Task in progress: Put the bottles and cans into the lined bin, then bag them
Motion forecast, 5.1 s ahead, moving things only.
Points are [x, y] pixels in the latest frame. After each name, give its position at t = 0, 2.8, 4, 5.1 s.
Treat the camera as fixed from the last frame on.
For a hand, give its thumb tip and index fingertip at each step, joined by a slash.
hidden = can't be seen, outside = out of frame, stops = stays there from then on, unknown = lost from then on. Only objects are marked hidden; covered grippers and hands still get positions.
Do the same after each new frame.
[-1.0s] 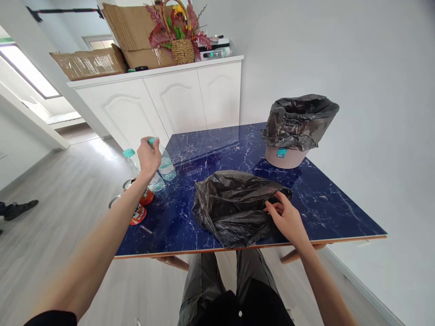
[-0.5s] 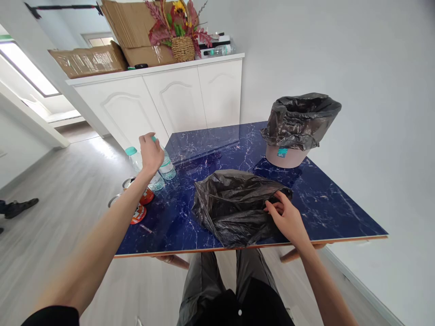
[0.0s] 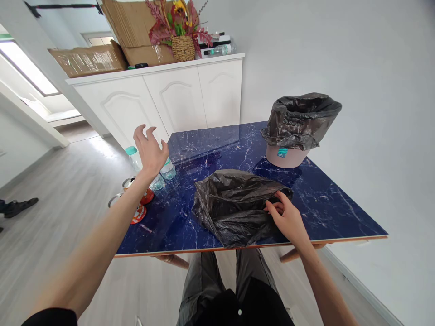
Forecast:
black plastic trash bag: [238, 206] [286, 268] [217, 231] [232, 218]
left hand: [164, 142]/[158, 127] [223, 215]/[214, 219] [172, 199]/[167, 192] unknown
right hand: [266, 201]/[268, 192] [299, 254]/[289, 231] [259, 283]/[262, 288] [296, 240]/[285, 235]

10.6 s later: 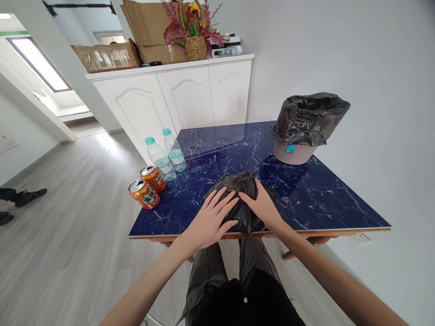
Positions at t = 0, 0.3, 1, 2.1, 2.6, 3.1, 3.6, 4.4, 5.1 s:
black plastic trash bag: [240, 201] [242, 201] [240, 200] [243, 200] [245, 199] [245, 200] [248, 202] [265, 187] [321, 180]
left hand: [236, 223]/[241, 200] [244, 215]/[248, 199] [226, 213]/[233, 197] [224, 196]/[222, 180] [233, 204]/[238, 188] [233, 205]/[235, 190] [232, 207]/[234, 192] [226, 199]/[220, 185] [227, 200]/[221, 186]
right hand: [240, 191]/[247, 174] [237, 189]/[233, 172] [237, 194]/[237, 180] [265, 199]/[264, 179] [244, 204]/[241, 189] [244, 206]/[241, 191] [242, 207]/[241, 192] [254, 205]/[260, 192] [311, 195]/[313, 181]

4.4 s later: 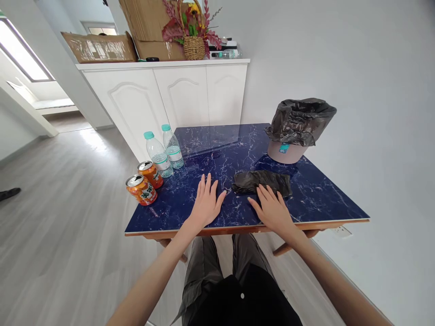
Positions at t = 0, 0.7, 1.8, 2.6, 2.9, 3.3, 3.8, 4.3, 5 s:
black plastic trash bag: [262, 183] [311, 176] [313, 172] stops
left hand: [224, 194]/[218, 182] [225, 195]/[219, 183] [208, 202]/[208, 190] [208, 199]/[209, 188] [207, 198]/[208, 187] [207, 201]/[210, 187] [207, 200]/[210, 186] [206, 201]/[208, 188] [206, 202]/[207, 190]
right hand: [251, 200]/[256, 188] [303, 191]/[304, 178] [260, 191]/[257, 193] [263, 190]/[259, 192] [263, 189]/[259, 190] [262, 188]/[258, 190] [263, 186]/[258, 189] [276, 155]/[273, 151] [294, 113]/[294, 115]

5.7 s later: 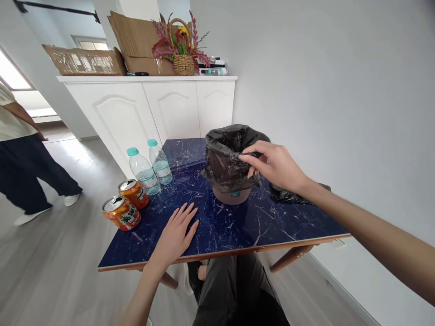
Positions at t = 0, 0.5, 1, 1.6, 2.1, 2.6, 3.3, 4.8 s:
clear water bottle with teal cap: [160, 164] [160, 164] [160, 164] [160, 164] [170, 144] [214, 138] hidden hidden
small pink bin with black liner: [235, 165] [226, 176] stops
left hand: [198, 224]/[199, 210] [198, 224]/[199, 209] [192, 211]/[196, 203] [169, 138]/[157, 131] [177, 131]/[174, 118] [222, 123]/[219, 88] [174, 124]/[173, 117] [156, 144]/[140, 130]
right hand: [240, 156]/[241, 160] [256, 172]/[251, 167] [269, 197]/[268, 208] stops

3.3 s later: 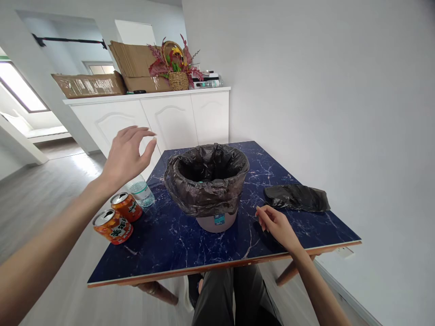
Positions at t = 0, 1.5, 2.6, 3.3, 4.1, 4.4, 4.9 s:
orange soda can: [113, 226] [113, 226] [113, 226] [121, 205] [198, 164] stops
left hand: [157, 142]/[159, 135] [140, 161]/[129, 148] [167, 158]/[155, 130] [126, 204]/[122, 188] [212, 174]/[212, 146] [194, 155]/[195, 134] [167, 190]/[162, 203]

